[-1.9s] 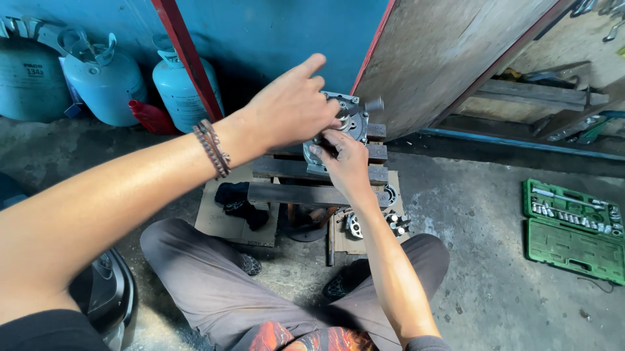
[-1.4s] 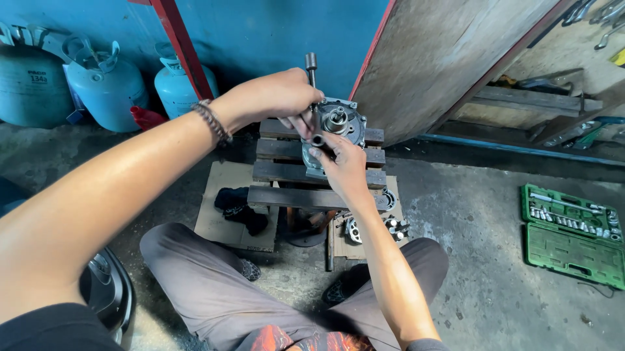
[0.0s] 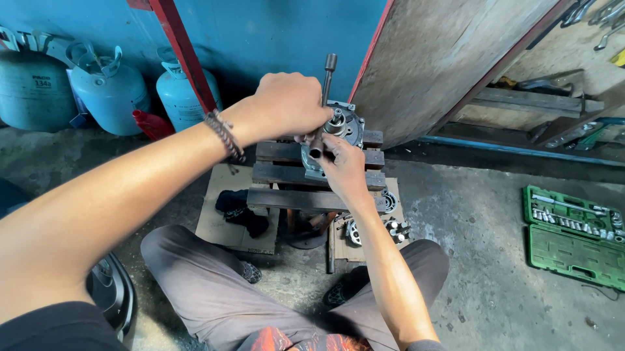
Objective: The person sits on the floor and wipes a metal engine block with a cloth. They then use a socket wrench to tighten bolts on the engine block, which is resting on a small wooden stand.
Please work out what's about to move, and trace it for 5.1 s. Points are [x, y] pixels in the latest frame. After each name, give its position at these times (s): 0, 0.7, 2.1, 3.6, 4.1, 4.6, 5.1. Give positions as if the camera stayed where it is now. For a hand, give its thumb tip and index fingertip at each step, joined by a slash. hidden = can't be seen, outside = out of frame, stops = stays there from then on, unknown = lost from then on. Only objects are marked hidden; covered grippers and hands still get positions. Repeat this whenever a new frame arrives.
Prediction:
Y-shaped metal socket wrench: [322, 112] [343, 147] [181, 188] [209, 205] [208, 183] [287, 120] [357, 121]
small metal bolt: hidden hidden [261, 187] [261, 141] stops
left hand: [319, 110]/[303, 126] [338, 135]/[337, 130] [173, 184]/[190, 187] [205, 201]/[218, 205] [201, 176]/[215, 180] [289, 125]/[291, 127] [355, 121]/[357, 114]
right hand: [312, 153]/[314, 144] [311, 151]/[322, 152] [260, 184]/[249, 177] [258, 148]/[263, 129] [259, 200]/[261, 178] [351, 160]/[357, 144] [342, 151]/[345, 140]

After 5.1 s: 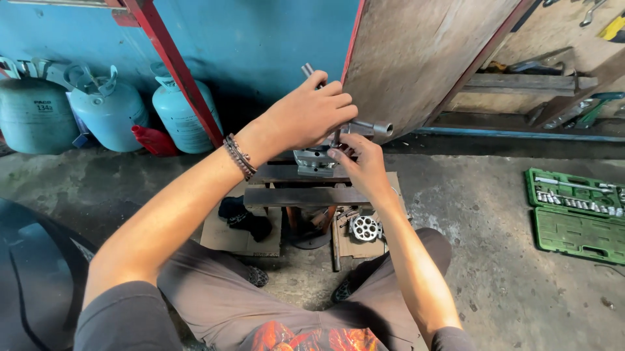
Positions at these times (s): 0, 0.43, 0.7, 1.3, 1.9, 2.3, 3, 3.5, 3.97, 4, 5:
Y-shaped metal socket wrench: [342, 119] [340, 127] [343, 125] [345, 132] [346, 136] [343, 133] [337, 130] [339, 130] [336, 133] stops
left hand: [339, 120]/[340, 113] [342, 129]/[336, 124] [352, 150]/[334, 128] [356, 155]/[340, 142] [368, 141]/[346, 138] [361, 136]/[341, 136] [253, 29]/[298, 24] [329, 144]/[313, 124] [337, 144]/[341, 140] [337, 145]/[341, 140] [455, 188]/[470, 194]
right hand: [331, 150]/[332, 139] [327, 147]/[336, 140] [326, 149]/[334, 147] [333, 153]/[336, 157] [336, 154]/[342, 169] [337, 151]/[343, 167] [328, 155]/[326, 151] [332, 150]/[328, 151] [331, 157]/[330, 153] [331, 156]/[330, 154] [337, 162]/[332, 147]

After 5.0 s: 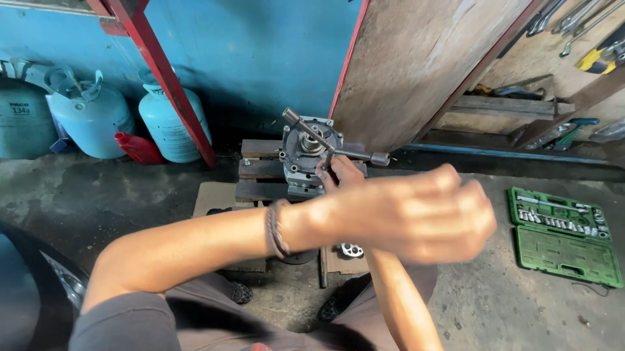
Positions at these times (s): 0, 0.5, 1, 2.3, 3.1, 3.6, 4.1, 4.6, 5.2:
left hand: [457, 217]/[473, 225] [434, 170]/[423, 155] [447, 166]/[417, 177] [372, 89]/[346, 115] [326, 174]/[326, 158] [388, 200]/[379, 176] [392, 124]/[388, 119] [345, 89]/[315, 93] [351, 196]/[322, 190]
right hand: [335, 178]/[330, 163] [320, 161]/[324, 174] [327, 160]/[333, 182] [324, 174]/[322, 169] [322, 170]/[318, 177] [311, 173]/[323, 188] [321, 176]/[321, 170] [324, 170]/[324, 165] [317, 168]/[323, 176]

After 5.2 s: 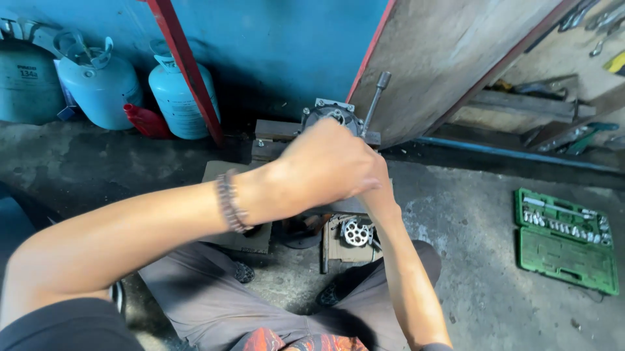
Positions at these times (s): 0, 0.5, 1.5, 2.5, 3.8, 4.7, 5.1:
Y-shaped metal socket wrench: [363, 135] [350, 124] [354, 119] [360, 123] [357, 124] [360, 109] [354, 124]
left hand: [372, 180]/[343, 172] [429, 146]/[423, 124] [377, 60]/[346, 79] [364, 116]/[352, 131] [362, 113]/[356, 110] [363, 108]/[358, 118] [383, 87]/[413, 87]
right hand: [337, 151]/[341, 160] [340, 148]/[343, 168] [347, 152]/[343, 146] [344, 144]/[341, 149] [340, 149]/[335, 150] [352, 144]/[341, 151] [339, 150]/[338, 147]

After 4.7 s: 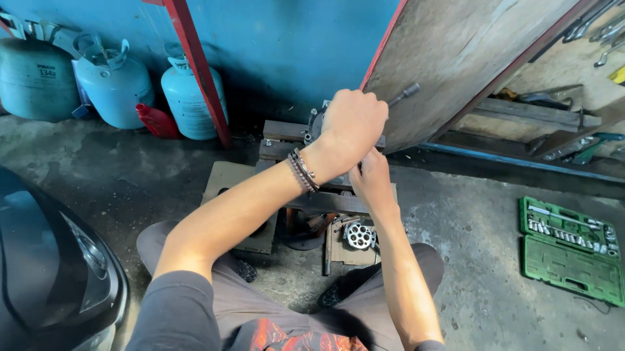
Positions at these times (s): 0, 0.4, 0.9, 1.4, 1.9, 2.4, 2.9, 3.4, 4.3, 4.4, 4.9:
Y-shaped metal socket wrench: [366, 117] [361, 132] [367, 141] [363, 140] [361, 138] [367, 143] [364, 140] [361, 144] [358, 138] [361, 138] [361, 133]
left hand: [369, 116]/[364, 126] [390, 97]/[419, 97] [364, 136]/[355, 124] [365, 132]/[349, 132] [370, 120]/[353, 116] [363, 137]/[362, 128] [369, 122]/[346, 144] [353, 132]/[358, 132] [363, 115]/[390, 105] [356, 131]/[369, 131] [361, 130]/[361, 114]
right hand: [358, 151]/[347, 158] [345, 157]/[344, 154] [342, 156]/[343, 159] [353, 150]/[353, 168] [347, 154]/[353, 173] [345, 153]/[353, 168] [344, 166]/[347, 161] [344, 167]/[345, 162] stops

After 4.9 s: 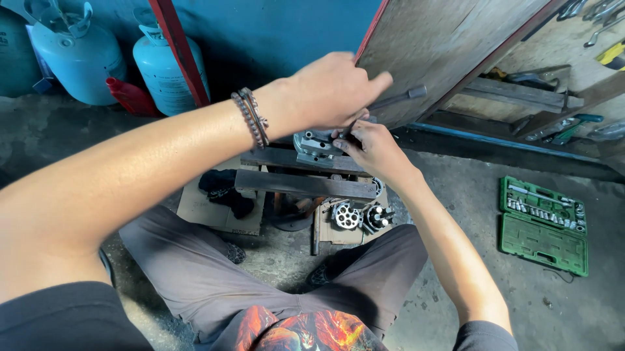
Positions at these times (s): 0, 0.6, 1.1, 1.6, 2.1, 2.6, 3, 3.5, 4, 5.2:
Y-shaped metal socket wrench: [361, 109] [358, 115] [366, 118] [365, 103] [367, 121] [363, 105] [362, 116] [369, 112] [362, 111] [369, 114]
left hand: [361, 106]/[362, 88] [363, 70]/[389, 21] [360, 122]/[359, 112] [367, 94]/[368, 85] [362, 107]/[360, 103] [365, 101]/[364, 79] [370, 85]/[398, 83] [364, 101]/[365, 68] [373, 94]/[399, 103] [366, 108]/[381, 94]
right hand: [340, 146]/[339, 139] [340, 139]/[342, 135] [345, 140]/[346, 134] [346, 139]/[348, 131] [341, 140]/[339, 140] [338, 140]/[338, 137] [342, 139]/[336, 138] [337, 138]/[349, 146] [342, 137]/[338, 136] [344, 138]/[347, 133]

